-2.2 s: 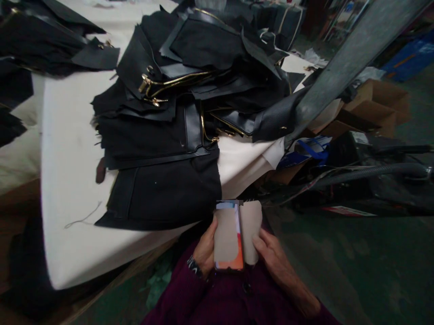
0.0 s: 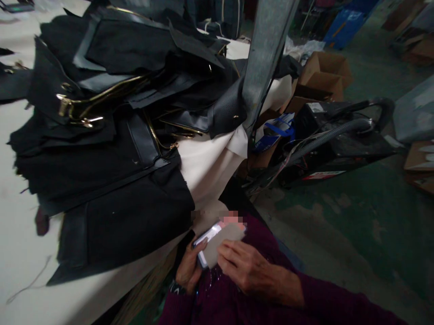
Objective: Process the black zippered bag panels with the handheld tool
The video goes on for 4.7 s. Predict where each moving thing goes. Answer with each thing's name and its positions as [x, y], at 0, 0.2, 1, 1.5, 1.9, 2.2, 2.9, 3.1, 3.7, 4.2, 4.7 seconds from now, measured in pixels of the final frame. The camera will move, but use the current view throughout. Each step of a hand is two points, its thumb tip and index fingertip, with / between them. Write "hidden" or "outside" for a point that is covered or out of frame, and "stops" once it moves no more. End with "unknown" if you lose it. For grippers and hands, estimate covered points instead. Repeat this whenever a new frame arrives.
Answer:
smartphone in beige flip case: [220, 241] [221, 239] [220, 238] [218, 240] [213, 239] [205, 245] [199, 257] [199, 257] [198, 262] [199, 263] [182, 264]
left hand: [209, 239]/[207, 229] [212, 240]/[210, 233] [211, 236]/[207, 232] [210, 242]/[207, 232] [204, 240]/[204, 230] [193, 245]/[195, 233] [184, 256]/[190, 246] [184, 257]/[191, 247] [184, 260]/[191, 249] [185, 257]/[193, 249] [164, 271]/[165, 271]
right hand: [226, 271]/[217, 263] [222, 257]/[213, 243] [234, 269]/[233, 268] [236, 265]/[233, 264] [235, 253]/[227, 255] [228, 253]/[221, 257] [217, 266]/[208, 268] [218, 263]/[208, 265] [211, 259]/[203, 261] [207, 248]/[200, 252] [208, 248]/[210, 253]

